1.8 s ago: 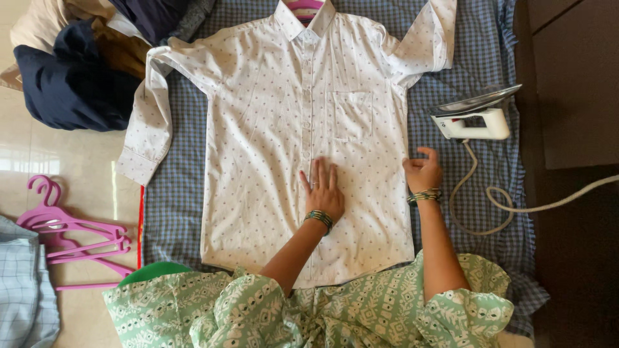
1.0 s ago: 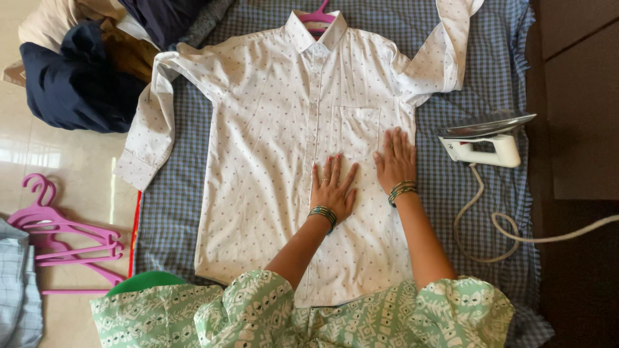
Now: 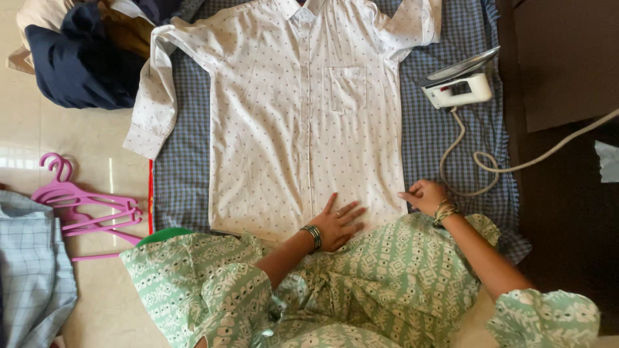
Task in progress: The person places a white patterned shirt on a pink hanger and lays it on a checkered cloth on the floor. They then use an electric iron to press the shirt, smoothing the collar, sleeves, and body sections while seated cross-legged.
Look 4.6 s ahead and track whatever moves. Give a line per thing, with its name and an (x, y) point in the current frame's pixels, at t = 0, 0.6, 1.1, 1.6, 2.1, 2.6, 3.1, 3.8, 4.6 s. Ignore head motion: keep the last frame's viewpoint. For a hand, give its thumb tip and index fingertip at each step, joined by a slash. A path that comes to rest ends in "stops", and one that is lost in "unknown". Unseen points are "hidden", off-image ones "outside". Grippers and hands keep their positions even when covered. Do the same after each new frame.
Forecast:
white electric iron: (461, 82) (461, 82) (461, 82) (423, 79) (371, 142) (386, 70) (381, 100) (381, 188) (372, 209)
left hand: (351, 235)/(363, 224) (364, 228)/(369, 218) (384, 210)/(395, 191) (370, 219)/(381, 205) (379, 228)/(392, 217) (378, 219)/(390, 212) (382, 224)/(394, 216) (373, 268)/(370, 238) (347, 285)/(338, 269)
right hand: (401, 196)/(411, 195) (409, 215)/(423, 196) (438, 147)/(447, 134) (416, 96)/(430, 92) (357, 138)/(378, 129) (372, 59)/(396, 51) (368, 93)/(390, 91) (373, 207)/(383, 189) (360, 234)/(373, 211)

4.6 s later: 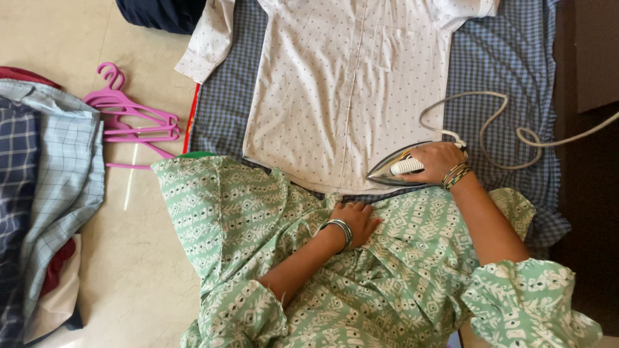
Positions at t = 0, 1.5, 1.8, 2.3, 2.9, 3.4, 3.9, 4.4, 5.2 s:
white electric iron: (406, 165) (392, 161) (412, 162) (401, 154) (393, 110) (385, 151) (387, 123) (393, 83) (410, 28)
left hand: (379, 221)/(369, 209) (336, 192)/(338, 160) (334, 189)/(332, 167) (343, 190)/(343, 168) (338, 189)/(342, 172) (345, 176)/(345, 171) (347, 178)/(345, 173) (364, 158)/(371, 146) (368, 158)/(384, 135)
right hand: (398, 176)/(413, 159) (388, 175)/(393, 160) (410, 175)/(416, 160) (398, 163)/(408, 146) (379, 109)/(404, 107) (378, 159)/(392, 146) (379, 130)/(400, 118) (382, 83)/(409, 78) (398, 18)/(425, 24)

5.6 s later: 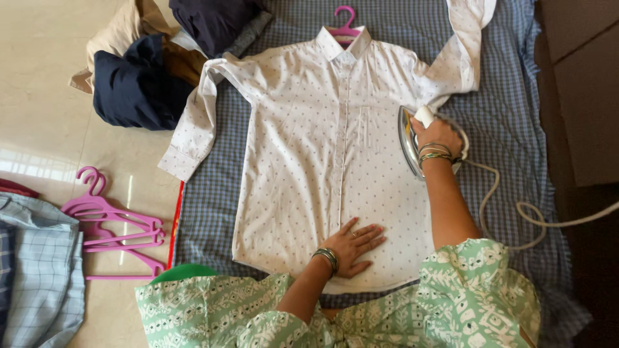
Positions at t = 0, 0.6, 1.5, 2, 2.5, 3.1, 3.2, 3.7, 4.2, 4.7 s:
white electric iron: (421, 137) (435, 187) (411, 144) (415, 99) (412, 110) (394, 118) (391, 120) (384, 117) (374, 107) (369, 130)
right hand: (412, 123)/(435, 136) (437, 166)/(453, 174) (411, 123)/(428, 132) (415, 76)/(431, 89) (411, 88)/(428, 100) (393, 97)/(410, 108) (388, 99)/(405, 111) (382, 96)/(398, 106) (373, 85)/(390, 96) (366, 111)/(383, 121)

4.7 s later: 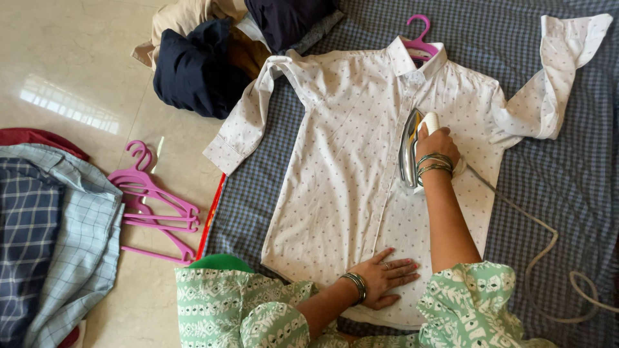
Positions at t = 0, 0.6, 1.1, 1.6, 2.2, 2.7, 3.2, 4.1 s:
white electric iron: (421, 146) (422, 134) (423, 121) (422, 184) (420, 276) (419, 275) (372, 244) (314, 240)
left hand: (396, 296)/(417, 273) (398, 287)/(418, 264) (396, 291)/(416, 268) (393, 307)/(412, 285) (297, 246)/(302, 231) (268, 233)/(258, 228) (266, 224)/(256, 214) (259, 238)/(256, 227)
right hand: (423, 125)/(439, 139) (424, 111)/(442, 124) (426, 99)/(444, 110) (421, 165)/(440, 175) (413, 265)/(437, 267) (415, 262)/(436, 265) (372, 232)/(388, 233) (308, 232)/(328, 227)

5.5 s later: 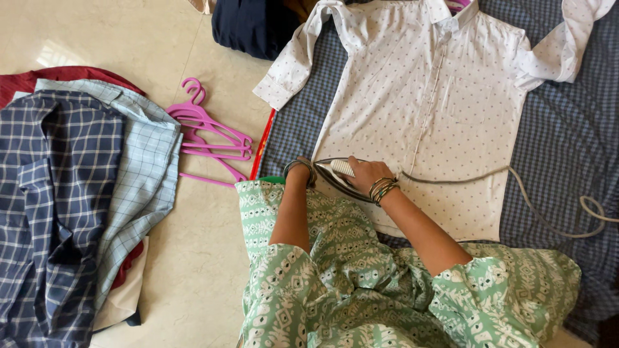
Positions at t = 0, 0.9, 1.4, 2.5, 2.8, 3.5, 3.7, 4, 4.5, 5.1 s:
white electric iron: (343, 176) (371, 108) (373, 88) (377, 77) (372, 105) (377, 152) (379, 162) (381, 169) (392, 166) (380, 175)
left hand: (315, 180)/(301, 167) (327, 155)/(324, 143) (361, 146)/(346, 125) (364, 145)/(346, 124) (358, 150)/(342, 129) (389, 145)/(376, 140) (388, 156)/(379, 147) (391, 164)/(381, 157) (399, 161)/(387, 155) (387, 169)/(375, 166)
right hand: (343, 175)/(353, 161) (364, 96)/(382, 94) (365, 77)/(384, 74) (370, 64)/(388, 65) (365, 95)/(381, 96) (458, 171)/(457, 154) (456, 194)/(459, 172) (454, 193)/(461, 183) (474, 191)/(479, 188) (460, 199)/(465, 196)

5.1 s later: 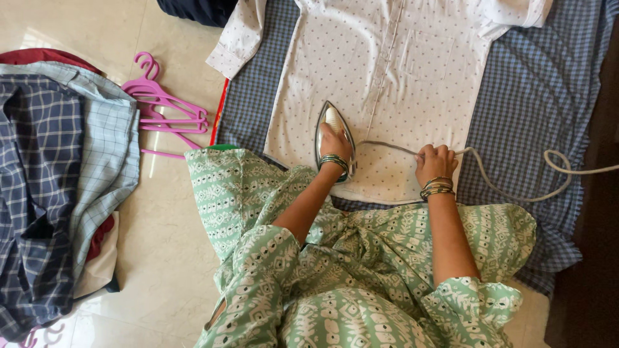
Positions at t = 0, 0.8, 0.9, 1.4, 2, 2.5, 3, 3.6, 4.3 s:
white electric iron: (335, 137) (340, 141) (339, 144) (339, 139) (343, 140) (341, 133) (327, 125) (349, 97) (337, 78)
left hand: (341, 131)/(329, 128) (347, 132)/(336, 131) (346, 137)/(335, 133) (347, 131)/(337, 129) (351, 137)/(351, 119) (347, 132)/(350, 120) (328, 125)/(331, 114) (353, 95)/(357, 86) (336, 72)/(339, 62)
right hand: (417, 157)/(422, 154) (416, 159)/(421, 155) (416, 160)/(422, 156) (417, 160)/(422, 157) (412, 159)/(418, 167) (422, 147)/(434, 153) (441, 112)/(444, 118) stops

